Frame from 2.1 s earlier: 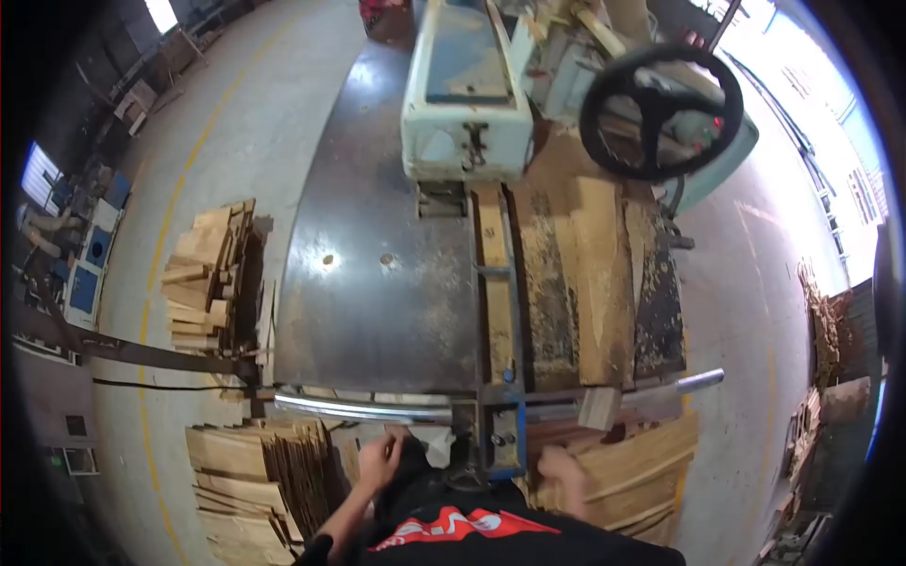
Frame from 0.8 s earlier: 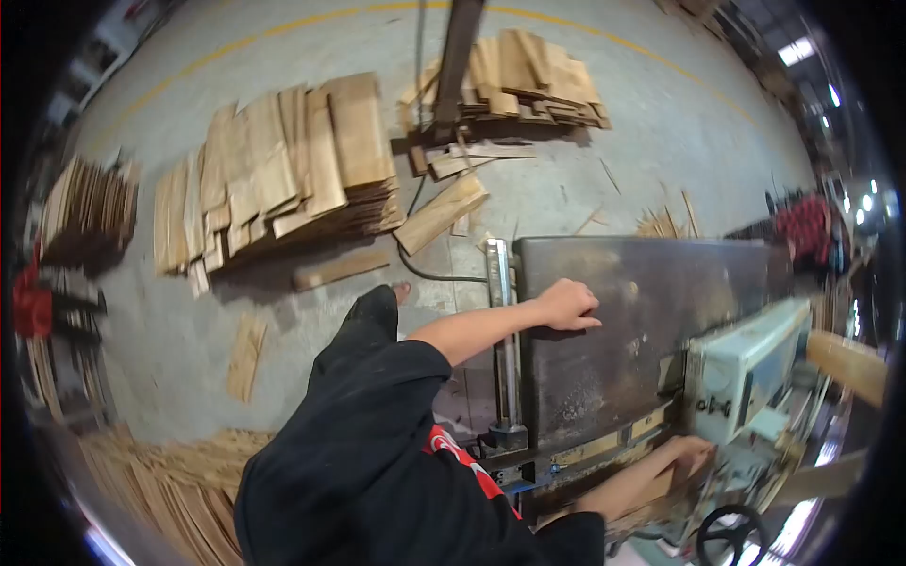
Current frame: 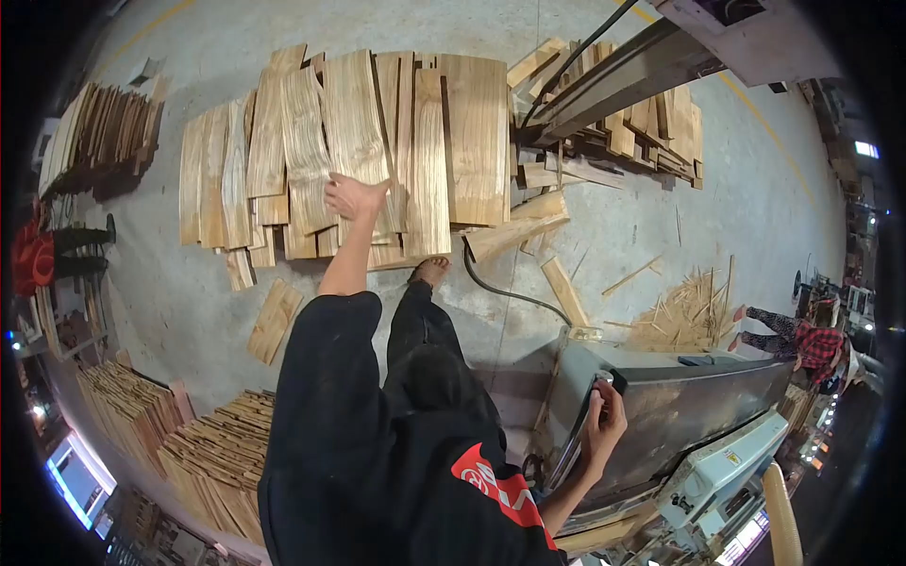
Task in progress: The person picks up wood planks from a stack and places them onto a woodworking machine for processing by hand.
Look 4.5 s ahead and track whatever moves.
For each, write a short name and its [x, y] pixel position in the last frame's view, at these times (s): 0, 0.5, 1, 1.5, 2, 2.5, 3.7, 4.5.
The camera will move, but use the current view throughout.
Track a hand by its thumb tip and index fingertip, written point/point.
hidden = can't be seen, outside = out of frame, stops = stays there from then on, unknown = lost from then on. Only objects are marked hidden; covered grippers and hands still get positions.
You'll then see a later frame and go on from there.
light wood plank with a knot: [360, 134] [493, 305] [592, 506] [613, 522] [650, 517] [668, 513] [656, 493] hidden
light grained wood plank: hidden hidden hidden hidden hidden hidden [357, 150] [444, 223]
left hand: [390, 182]/[332, 180] [406, 329]/[479, 312] [554, 461]/[548, 453] [540, 479]/[582, 486] [581, 483]/[610, 484] [608, 476]/[636, 477] [361, 219]/[327, 215] [411, 278]/[437, 251]
right hand: [597, 394]/[599, 386] [502, 424]/[546, 395] [541, 513]/[569, 513] [551, 503]/[570, 515] [606, 485]/[615, 493] [632, 479]/[638, 484] [554, 458]/[551, 453] [467, 383]/[481, 370]

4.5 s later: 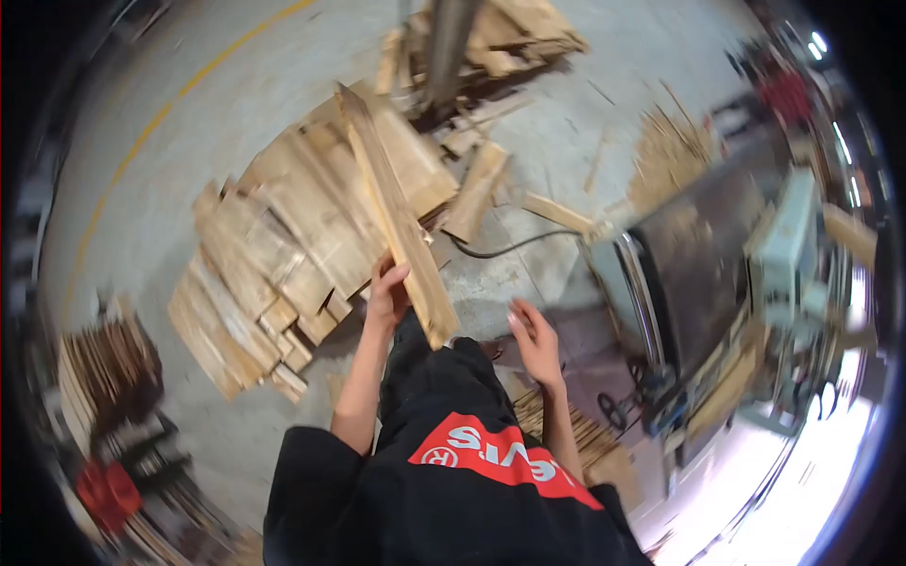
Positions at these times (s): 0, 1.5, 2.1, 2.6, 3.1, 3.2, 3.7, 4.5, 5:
light grained wood plank: [396, 212] [738, 314] [744, 297] [734, 286] [741, 274] [741, 274] [741, 274] hidden hidden
golden wood plank: hidden hidden hidden [317, 213] [317, 213] [313, 215] [309, 205] [661, 290] [702, 322]
left hand: [403, 268]/[412, 240] [681, 346]/[709, 314] [700, 323]/[727, 296] [656, 330]/[678, 292] [359, 303]/[353, 316] [351, 274]/[330, 289] [366, 236]/[309, 248] [615, 388]/[637, 311] [640, 370]/[682, 338]
right hand: [512, 320]/[516, 304] [708, 325]/[716, 325] [724, 302]/[730, 302] [729, 286]/[731, 286] [697, 304]/[701, 295] [667, 312]/[669, 302] [583, 321]/[583, 311] [650, 348]/[667, 342] [679, 363]/[696, 360]

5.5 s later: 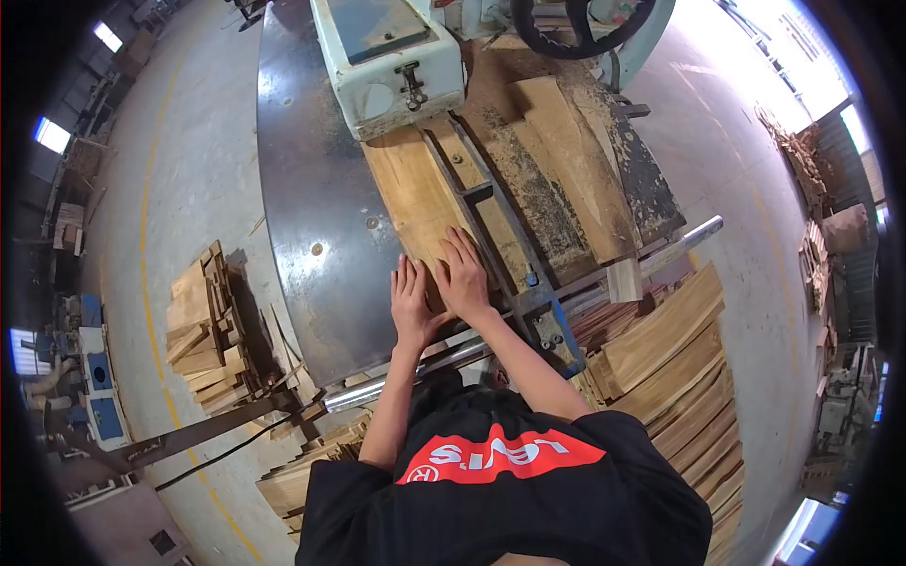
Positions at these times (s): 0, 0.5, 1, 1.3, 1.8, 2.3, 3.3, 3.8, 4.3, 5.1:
golden wood plank: [419, 201] [402, 180] [400, 164] [368, 174] [368, 174] hidden hidden hidden hidden hidden
wood plank with swirling grain: hidden hidden [335, 542] [335, 542] [326, 547] [318, 551] [430, 346] [424, 311] [450, 324] [444, 308]
left hand: [458, 308]/[419, 260] [431, 254]/[391, 206] [390, 465]/[353, 463] [392, 541]/[405, 540] [347, 520]/[361, 550] [354, 556]/[350, 529] [480, 451]/[420, 395] [432, 399]/[395, 360] [490, 426]/[449, 371] [471, 397]/[427, 353]
right hand: [438, 263]/[444, 240] [411, 205]/[415, 187] [393, 165]/[396, 152] [378, 292]/[380, 282] [444, 464]/[439, 454] [385, 507]/[376, 495] [469, 366]/[464, 334] [466, 326]/[461, 300] [470, 332]/[460, 329] [475, 344]/[484, 309]

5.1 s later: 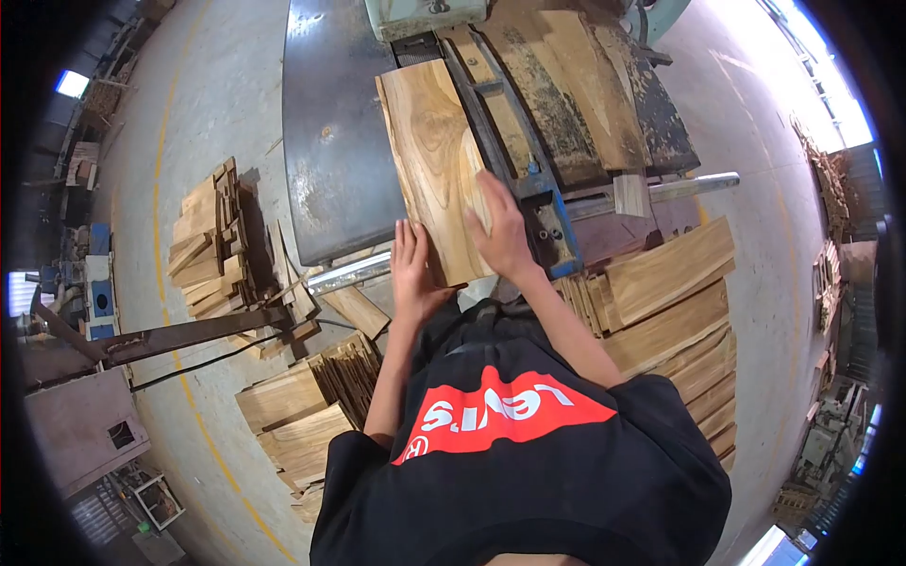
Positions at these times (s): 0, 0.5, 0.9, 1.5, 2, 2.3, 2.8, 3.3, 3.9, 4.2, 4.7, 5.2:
wood plank with swirling grain: [439, 170] [431, 104] [411, 68] [406, 59] [374, 50] [374, 50] hidden hidden hidden hidden hidden hidden
narrow pale wood plank: [306, 427] [306, 427] [306, 427] [306, 427] [306, 427] [306, 427] [282, 440] [255, 371] [427, 162] [446, 101] [433, 65] [403, 59]
left hand: [458, 283]/[416, 221] [450, 205]/[413, 150] [438, 148]/[397, 98] [341, 262]/[301, 248] [354, 440]/[364, 460] [322, 435]/[340, 468] [307, 416]/[309, 436] [284, 433]/[285, 364] [427, 213]/[417, 205] [432, 150]/[439, 153] [399, 99]/[419, 110] [340, 144]/[350, 145]
right hand: [467, 212]/[480, 179] [439, 163]/[450, 132] [423, 105]/[430, 84] [415, 80]/[419, 66] [398, 357]/[385, 348] [426, 320]/[426, 310] [375, 408]/[371, 396] [340, 421]/[313, 378] [467, 237]/[481, 208] [441, 213]/[453, 166] [422, 149]/[434, 106] [403, 102]/[417, 78]

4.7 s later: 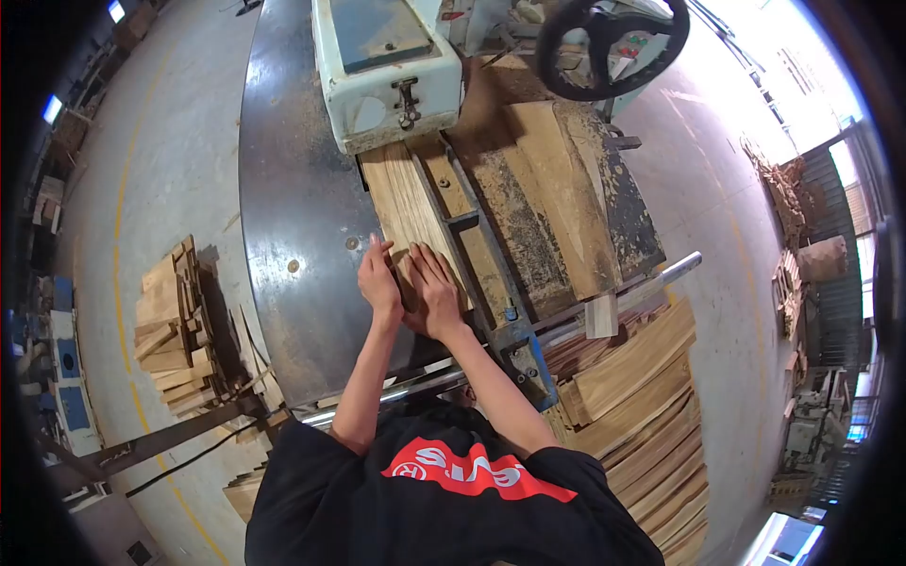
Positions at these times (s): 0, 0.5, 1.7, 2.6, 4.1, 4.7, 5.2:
narrow pale wood plank: [411, 215] [380, 220] [257, 498] hidden hidden hidden hidden
wide reddish wood plank: hidden hidden [310, 548] [302, 461] [362, 197] [334, 172] [300, 122]
left hand: [370, 240]/[391, 244] [315, 299]/[324, 295] [358, 539]/[367, 539] [393, 516]/[318, 505] [388, 299]/[325, 241] [363, 511]/[338, 511] [356, 538]/[370, 536]
right hand: [399, 302]/[409, 254] [374, 241]/[387, 210] [339, 553]/[332, 541] [361, 473]/[344, 452] [398, 233]/[399, 214] [378, 217]/[381, 201] [441, 469]/[438, 463]

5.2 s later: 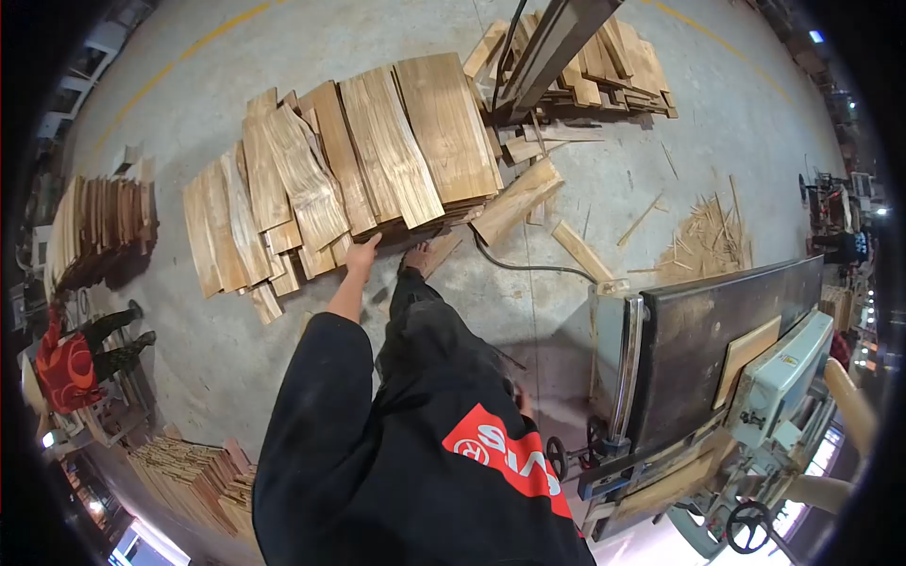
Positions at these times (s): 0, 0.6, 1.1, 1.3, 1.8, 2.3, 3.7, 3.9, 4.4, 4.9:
narrow wavy-grained wood plank: [398, 151] [421, 171] [529, 247] [622, 338] [627, 495] [602, 332] [553, 246] [572, 247] stops
left hand: [382, 234]/[371, 246] [427, 247]/[432, 247] [510, 233]/[532, 259] [651, 331]/[667, 344] [656, 491]/[649, 484] [520, 288]/[516, 305] [420, 207]/[417, 212] [478, 200]/[471, 208] [522, 169]/[516, 191] [597, 161]/[607, 195]
right hand: [509, 391]/[512, 385] [474, 239]/[475, 233] [541, 388]/[548, 378] [569, 457]/[597, 450] [558, 511]/[571, 518] [621, 418]/[618, 402] [527, 286]/[528, 291] [568, 279]/[566, 280] [676, 296]/[663, 278] [757, 424]/[757, 414]

